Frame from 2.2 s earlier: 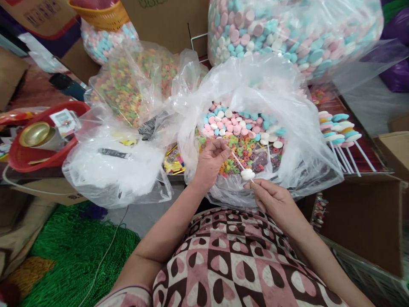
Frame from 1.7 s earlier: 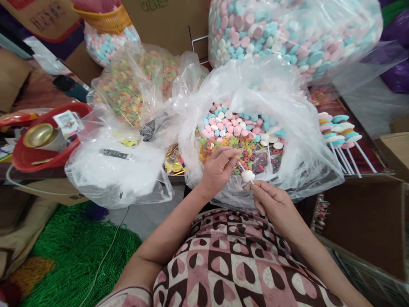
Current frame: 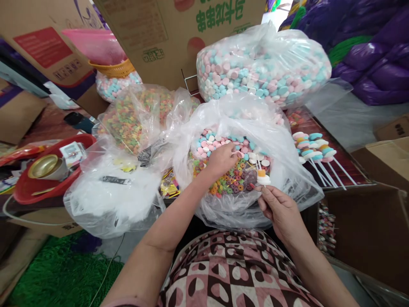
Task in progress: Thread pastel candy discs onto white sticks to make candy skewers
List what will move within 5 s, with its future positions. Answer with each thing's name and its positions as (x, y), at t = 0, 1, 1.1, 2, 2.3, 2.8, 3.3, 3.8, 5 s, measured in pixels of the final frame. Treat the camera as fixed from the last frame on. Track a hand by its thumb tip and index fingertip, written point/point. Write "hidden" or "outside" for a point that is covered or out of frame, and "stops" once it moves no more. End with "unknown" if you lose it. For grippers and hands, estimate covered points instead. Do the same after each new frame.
candy skewer with white base disc: (263, 178) (248, 168) (246, 169) (249, 181) (241, 192) (241, 193) (252, 184) (270, 178) (276, 178)
orange gummy ring: (261, 173) (246, 162) (243, 164) (245, 175) (238, 188) (238, 189) (250, 183) (270, 178) (276, 176)
pink candy disc: (236, 152) (242, 178) (241, 180) (225, 174) (225, 171) (229, 175) (248, 175) (268, 169) (275, 168)
left hand: (235, 154)/(236, 153) (242, 178)/(238, 175) (243, 178)/(234, 178) (229, 171)/(226, 171) (226, 171)/(225, 168) (231, 178)/(230, 172) (233, 179)/(238, 170) (237, 182)/(237, 183) (252, 183)/(255, 185)
right hand: (260, 186)/(256, 191) (244, 179)/(244, 178) (241, 184)/(242, 180) (248, 193)/(242, 193) (245, 206)/(239, 208) (245, 205)/(238, 209) (252, 193)/(248, 200) (269, 190)/(264, 197) (274, 188)/(268, 192)

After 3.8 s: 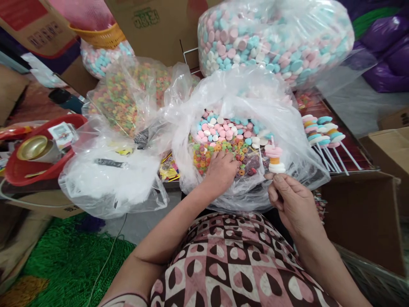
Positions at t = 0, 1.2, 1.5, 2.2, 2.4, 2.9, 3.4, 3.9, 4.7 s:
candy skewer with white base disc: (275, 161) (282, 161) (284, 160) (278, 162) (274, 162) (272, 162) (272, 162) (251, 170) (250, 169)
orange gummy ring: (275, 160) (281, 159) (284, 159) (277, 161) (273, 161) (272, 162) (272, 162) (251, 170) (250, 168)
pink candy disc: (273, 152) (281, 151) (284, 150) (276, 152) (272, 152) (270, 153) (270, 153) (247, 163) (248, 162)
yellow-orange gummy ring: hidden hidden hidden hidden hidden hidden hidden (238, 150) (246, 156)
left hand: (239, 167)/(237, 168) (254, 168)/(257, 170) (258, 170)/(260, 170) (241, 169)/(239, 173) (241, 169)/(239, 171) (242, 163)/(242, 165) (248, 168)/(247, 171) (240, 149)/(234, 150) (244, 159)/(248, 159)
right hand: (273, 173)/(267, 180) (279, 171)/(271, 176) (280, 171)/(273, 175) (275, 172)/(267, 176) (272, 173)/(264, 176) (269, 173)/(262, 176) (269, 173)/(262, 177) (254, 184)/(247, 189) (249, 181)/(245, 187)

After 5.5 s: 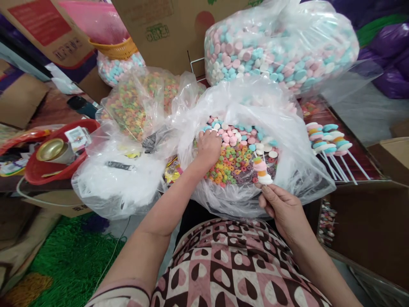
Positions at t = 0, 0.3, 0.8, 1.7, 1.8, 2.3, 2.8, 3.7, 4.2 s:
candy skewer with white base disc: (262, 172) (263, 172) (264, 167) (257, 144) (258, 143) (250, 150) (249, 149) (242, 170) (240, 175)
orange gummy ring: (262, 173) (262, 173) (263, 169) (259, 145) (261, 144) (253, 150) (252, 150) (246, 174) (246, 178)
pink candy disc: (259, 167) (260, 166) (261, 161) (257, 138) (260, 137) (251, 143) (251, 143) (241, 168) (241, 171)
yellow-orange gummy ring: (258, 160) (258, 159) (259, 155) (256, 132) (258, 130) (250, 135) (248, 137) (237, 163) (236, 165)
white and pink candy disc pair: hidden (229, 143) (235, 141) (242, 166) (240, 164) (241, 170) (241, 168) (230, 155) (228, 157)
left hand: (218, 143)/(219, 146) (224, 146)/(228, 145) (232, 145)/(235, 143) (241, 167)/(243, 164) (237, 166)/(239, 164) (245, 169)/(242, 162) (247, 170)/(241, 168) (233, 155)/(228, 151) (232, 156)/(228, 153)
right hand: (260, 185)/(256, 188) (261, 185)/(256, 189) (261, 181)/(257, 184) (249, 161)/(253, 164) (250, 161)/(254, 164) (245, 167)/(249, 170) (244, 166)/(248, 170) (251, 189)/(244, 196) (253, 193)/(247, 199)

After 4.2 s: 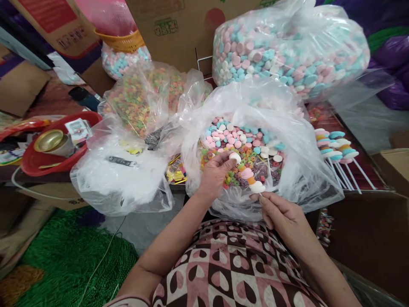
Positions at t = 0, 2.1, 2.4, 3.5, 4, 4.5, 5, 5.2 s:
candy skewer with white base disc: (249, 177) (343, 140) (344, 146) stops
white skewer stick: (270, 169) hidden hidden (238, 161) (234, 167) (235, 171) (255, 179) (255, 178)
white and pink candy disc pair: (235, 159) (338, 131) (342, 133) stops
left hand: (238, 158)/(234, 154) (234, 162)/(236, 163) (234, 164)/(235, 161) (235, 154)/(236, 158) (233, 158)/(232, 150) (239, 160)/(233, 155) (242, 161)/(238, 157) (243, 162)/(238, 157)
right hand: (258, 196)/(251, 202) (341, 157)/(331, 159) (304, 173)/(298, 169) (247, 169)/(244, 170) (241, 179)/(238, 177) (238, 180)/(236, 184) (247, 166)/(242, 169) (245, 162)/(242, 167)

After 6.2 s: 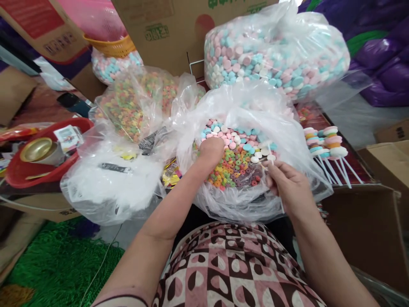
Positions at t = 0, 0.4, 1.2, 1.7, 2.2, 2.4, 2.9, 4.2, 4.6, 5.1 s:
white skewer stick: (274, 171) (260, 154) (265, 152) (263, 159) (263, 160) (252, 183) (245, 179) (268, 167) (265, 170) (246, 175)
pink and white candy disc pair: hidden (228, 145) (230, 158) (244, 166) (234, 163) (228, 161) (237, 163) (268, 170) (267, 174) (249, 181)
left hand: (221, 145)/(220, 148) (227, 146)/(227, 147) (234, 158)/(228, 159) (247, 164)/(240, 165) (239, 160)/(235, 163) (233, 158)/(229, 160) (239, 163)/(237, 159) (238, 164)/(242, 163) (241, 164)/(240, 164) (238, 153)/(233, 156)
right hand: (264, 162)/(261, 167) (257, 158)/(255, 158) (257, 159)/(256, 160) (245, 160)/(248, 175) (252, 163)/(246, 165) (244, 181)/(235, 184) (239, 185)/(233, 195) (267, 175)/(262, 182) (267, 179)/(261, 186) (253, 188)/(247, 198)

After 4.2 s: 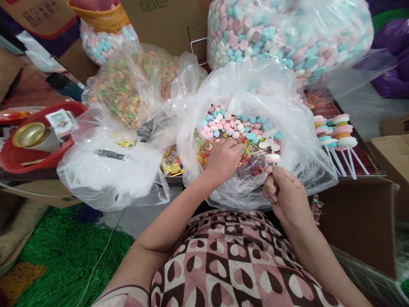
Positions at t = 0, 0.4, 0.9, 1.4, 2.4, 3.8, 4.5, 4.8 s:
white skewer stick: (273, 156) (269, 159) (248, 164) (250, 166) (280, 157) (263, 142) (263, 143) (259, 143)
pink and white candy disc pair: (272, 159) (270, 163) (252, 170) (253, 171) (279, 164) (263, 145) stops
red gummy ring: hidden hidden (240, 145) (243, 151) (280, 158) (263, 138) (263, 137) (260, 139)
blue candy disc: hidden hidden hidden hidden hidden (250, 159) (250, 155) (242, 155)
left hand: (240, 153)/(244, 152) (243, 153)/(242, 154) (242, 140)/(236, 144) (246, 153)/(240, 150) (250, 133)/(252, 134) (255, 156)/(248, 153) (250, 151)/(248, 152) (247, 151)/(242, 149)
right hand: (271, 164)/(265, 171) (270, 168)/(263, 176) (255, 177)/(248, 187) (256, 177)/(249, 187) (276, 170)/(266, 176) (253, 154)/(252, 156) (251, 155)/(254, 157) (255, 156)/(253, 159)

